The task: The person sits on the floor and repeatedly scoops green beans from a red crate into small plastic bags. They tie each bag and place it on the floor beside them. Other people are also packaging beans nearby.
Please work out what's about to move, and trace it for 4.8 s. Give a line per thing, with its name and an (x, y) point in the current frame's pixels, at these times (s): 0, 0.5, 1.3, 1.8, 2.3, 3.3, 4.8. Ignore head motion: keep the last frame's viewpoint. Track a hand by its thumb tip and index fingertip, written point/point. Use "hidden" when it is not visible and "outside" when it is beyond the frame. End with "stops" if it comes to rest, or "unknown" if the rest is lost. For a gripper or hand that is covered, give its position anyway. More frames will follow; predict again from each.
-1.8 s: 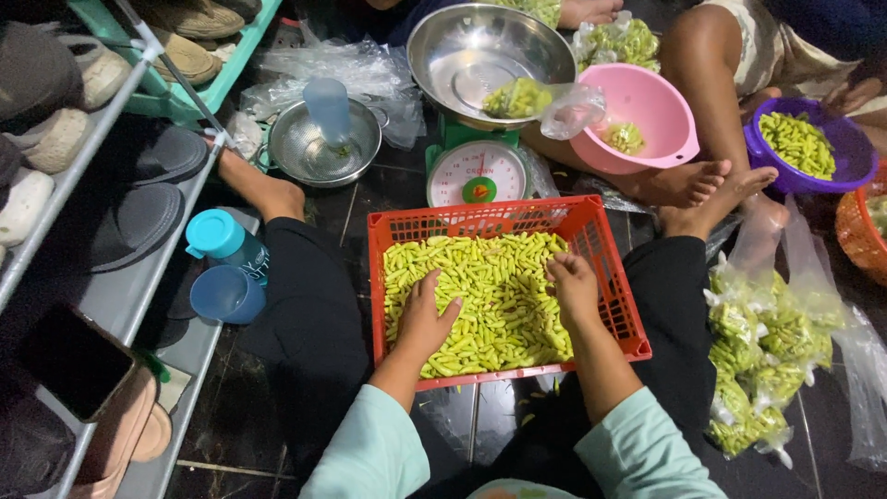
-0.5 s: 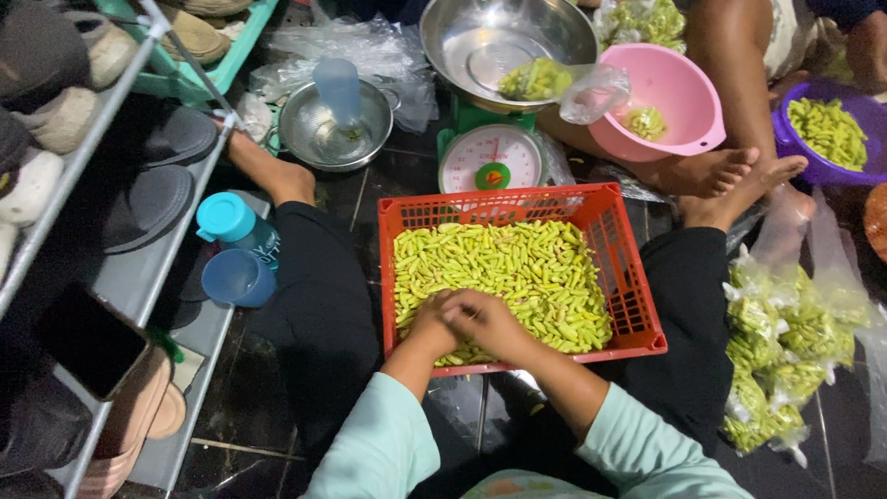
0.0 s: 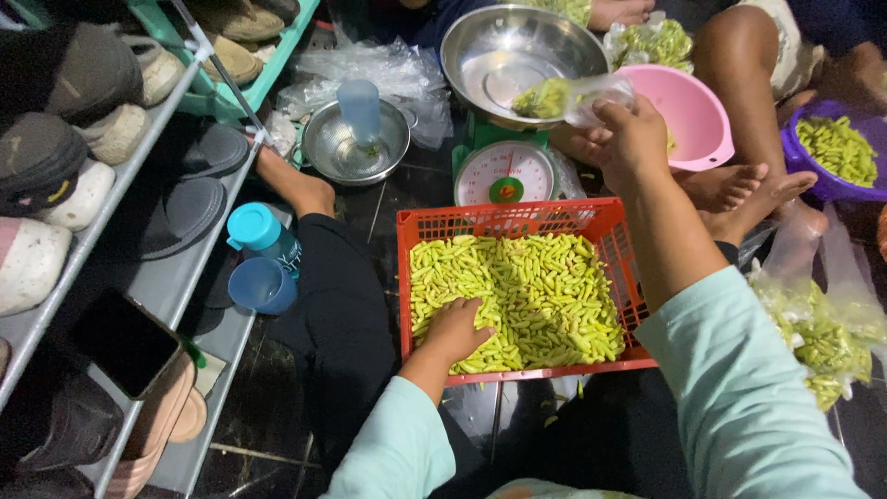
small plastic bag of green beans: (565, 100) (561, 167) (485, 318) (466, 320) (474, 342) (488, 345) (470, 331)
left hand: (490, 324)/(478, 300) (487, 290)/(474, 261) (502, 317)/(505, 305) (488, 332)/(491, 322) (467, 359)/(462, 346) (478, 325)/(483, 322) (468, 327)/(471, 329)
right hand: (598, 104)/(608, 95) (608, 146)/(616, 129) (493, 320)/(490, 282) (599, 278)/(594, 264) (535, 339)/(532, 335) (518, 323)/(520, 304) (496, 328)/(498, 326)

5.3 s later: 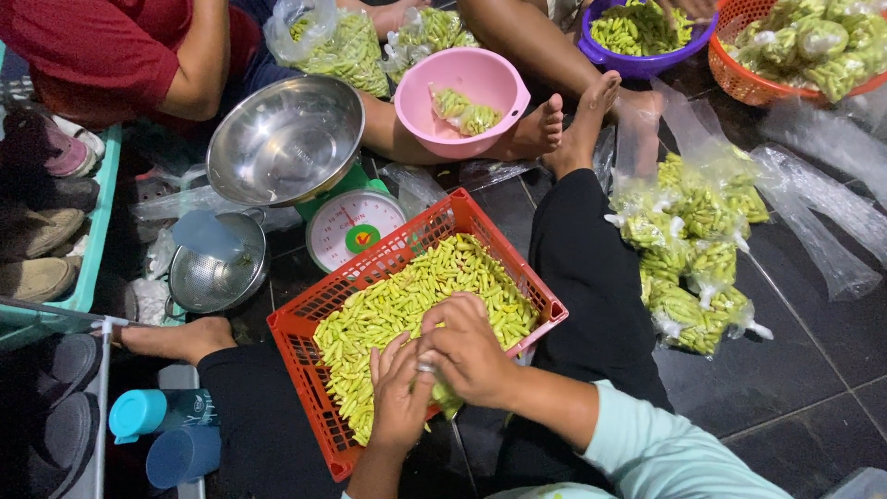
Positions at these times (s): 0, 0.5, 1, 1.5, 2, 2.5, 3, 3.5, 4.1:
small plastic bag of green beans: (438, 388) (648, 244) hidden hidden hidden hidden hidden hidden hidden
clear narrow plastic bag: (636, 141) (636, 141) (590, 165) (413, 320) (399, 322) (363, 351) (356, 349) (400, 347) (380, 338)
left hand: (430, 371)/(433, 345) (424, 367)/(404, 333) (424, 364)/(406, 334) (389, 369)/(390, 359) (390, 370)/(398, 364) (435, 386)/(428, 391) (400, 369)/(400, 363) (395, 361)/(408, 362) (389, 368)/(386, 359)
right hand: (422, 354)/(423, 356) (653, 248)/(643, 238) (575, 183)/(575, 179) (420, 357)/(405, 344) (414, 362)/(410, 359) (434, 355)/(424, 358) (414, 350)/(412, 349) (421, 350)/(423, 354) (407, 385)/(386, 391)

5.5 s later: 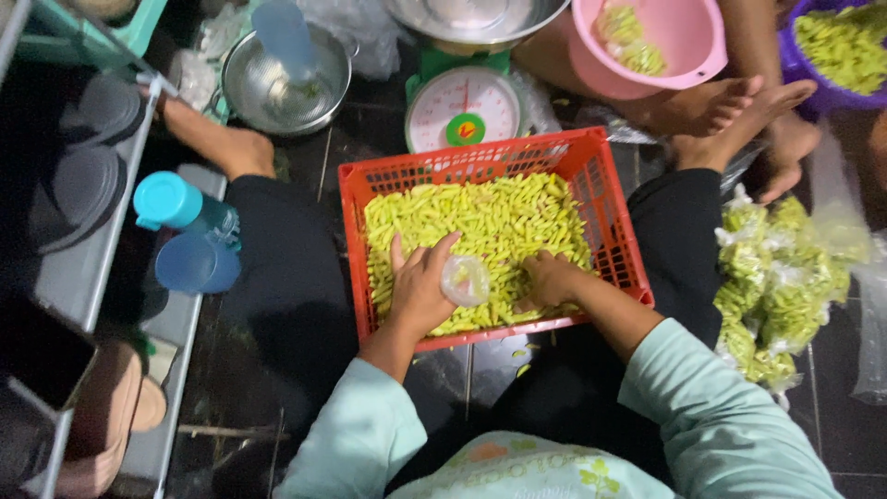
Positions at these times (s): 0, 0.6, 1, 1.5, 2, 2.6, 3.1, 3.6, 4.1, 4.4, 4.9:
clear narrow plastic bag: (466, 280) (464, 267) (464, 261) (457, 264) (455, 261) (459, 254) (460, 245) (460, 241) stops
left hand: (466, 284)/(456, 231) (468, 273)/(452, 222) (468, 269)/(445, 214) (475, 267)/(435, 213) (477, 267)/(416, 208) (476, 270)/(428, 208) (470, 270)/(427, 208) (472, 266)/(426, 205) (474, 264)/(428, 201) (472, 266)/(425, 202) (468, 258)/(419, 202)
right hand: (511, 313)/(525, 268) (513, 304)/(525, 262) (505, 277)/(508, 255) (460, 259)/(449, 240) (482, 223)/(472, 220) (475, 241)/(467, 223) (477, 272)/(483, 253) (490, 311)/(482, 271) (508, 226)/(503, 206) (463, 231)/(448, 221) (481, 219)/(461, 227)

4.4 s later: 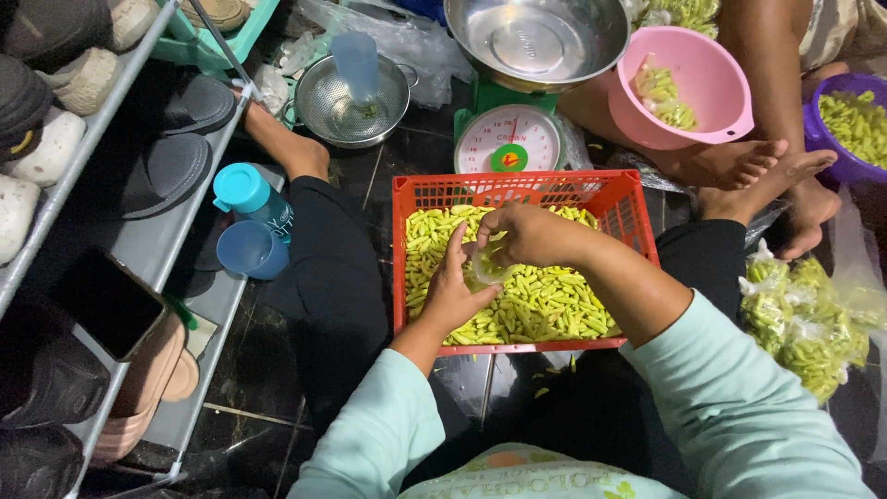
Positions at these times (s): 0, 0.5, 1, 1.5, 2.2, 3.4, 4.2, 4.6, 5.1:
clear narrow plastic bag: (488, 265) (491, 263) (486, 258) (490, 258) (490, 251) (489, 247) (484, 244) (485, 242) (484, 237)
left hand: (499, 293)/(462, 227) (496, 284)/(457, 226) (493, 277)/(450, 221) (498, 286)/(457, 224) (485, 274)/(454, 218) (491, 270)/(453, 215) (485, 267)/(447, 211) (482, 265)/(447, 211) (499, 271)/(443, 208)
right hand: (496, 258)/(482, 247) (514, 248)/(495, 253) (486, 347)/(497, 295) (501, 339)/(497, 310) (513, 247)/(500, 230) (512, 335)/(505, 312) (510, 243)/(494, 225) (499, 257)/(505, 226) (505, 219)/(505, 215)

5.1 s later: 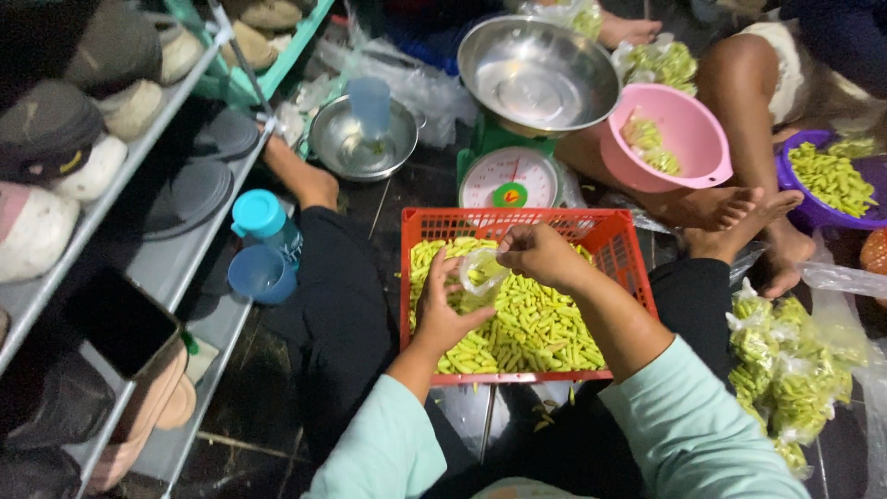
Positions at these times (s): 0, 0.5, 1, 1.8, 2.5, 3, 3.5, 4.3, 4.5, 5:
clear narrow plastic bag: (480, 277) (569, 55) (573, 117) (572, 94) (480, 305) (481, 323) (515, 322) (532, 314) (542, 305) (541, 311)
left hand: (495, 310)/(442, 250) (475, 301)/(433, 252) (477, 297)/(432, 250) (471, 301)/(433, 256) (490, 332)/(487, 331) (476, 333)/(483, 326) (483, 335)/(484, 330) (493, 327)/(508, 306) (498, 329)/(508, 311) (503, 341)/(501, 336)
right hand: (499, 260)/(499, 256) outside (572, 235)/(569, 237) (577, 79)/(585, 66) (500, 289)/(497, 292) (507, 327)/(503, 321) (523, 340)/(536, 290) (557, 300)/(556, 299) (581, 288)/(593, 248) (565, 300)/(572, 289)

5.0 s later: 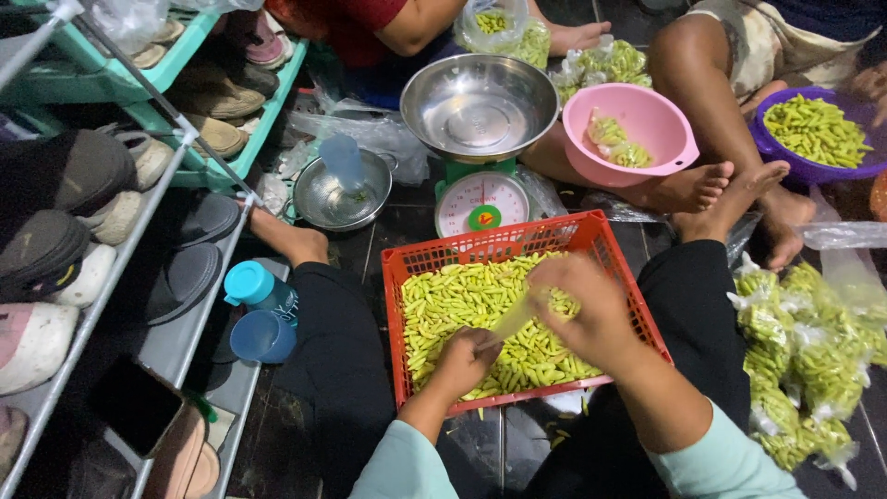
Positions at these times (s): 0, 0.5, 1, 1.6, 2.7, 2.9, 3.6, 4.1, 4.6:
clear narrow plastic bag: (524, 313) (504, 336) (543, 359) (482, 329) (484, 351) (481, 345) (489, 346) (492, 344) (504, 340)
left hand: (499, 348)/(498, 344) (487, 346)/(488, 341) (509, 335)/(511, 332) (466, 330)/(472, 329) (486, 338)/(486, 336) (481, 334)/(485, 331) (479, 332)/(492, 318) (500, 354)/(495, 323) (495, 354)/(496, 336)
right hand: (526, 300)/(529, 288) (528, 334)/(539, 334) (508, 330)/(499, 336) (478, 354)/(481, 338) (492, 334)/(486, 334) (484, 338)/(481, 328) (485, 337)/(485, 331) (490, 341)/(494, 340) (514, 334)/(510, 338)

